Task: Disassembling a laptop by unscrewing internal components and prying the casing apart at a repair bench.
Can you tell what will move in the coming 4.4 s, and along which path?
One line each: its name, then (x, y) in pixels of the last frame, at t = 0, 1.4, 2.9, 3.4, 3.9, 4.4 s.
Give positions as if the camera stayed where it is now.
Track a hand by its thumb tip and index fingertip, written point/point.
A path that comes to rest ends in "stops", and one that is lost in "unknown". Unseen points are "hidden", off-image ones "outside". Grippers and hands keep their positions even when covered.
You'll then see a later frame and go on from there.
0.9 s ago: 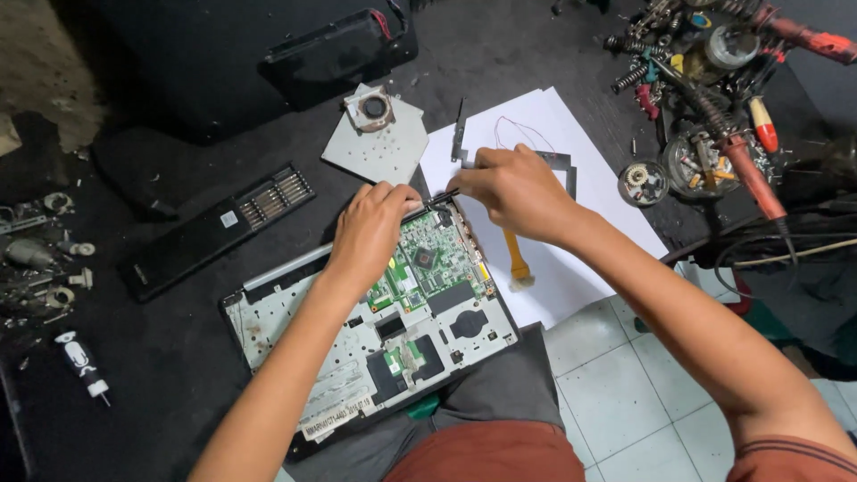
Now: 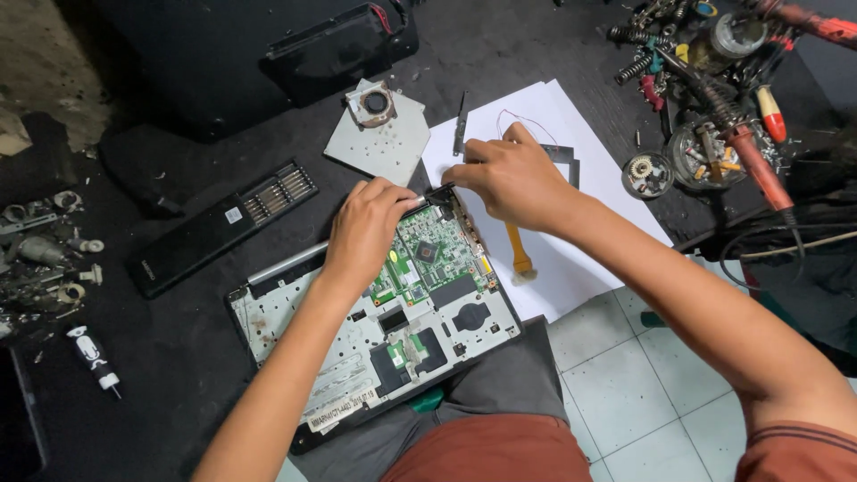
long silver hinge cover strip: (329, 245) (326, 243) (337, 243) (328, 220) (239, 203) (321, 241)
left hand: (413, 201)/(412, 201) (405, 202)/(405, 203) (403, 218)/(407, 204) (381, 193)/(385, 175) (252, 164)/(249, 130) (227, 240)/(233, 217)
right hand: (464, 181)/(457, 184) (459, 185)/(442, 181) (436, 198)/(433, 199) (436, 199)/(434, 195) (418, 198)/(417, 183) (262, 289)/(248, 280)

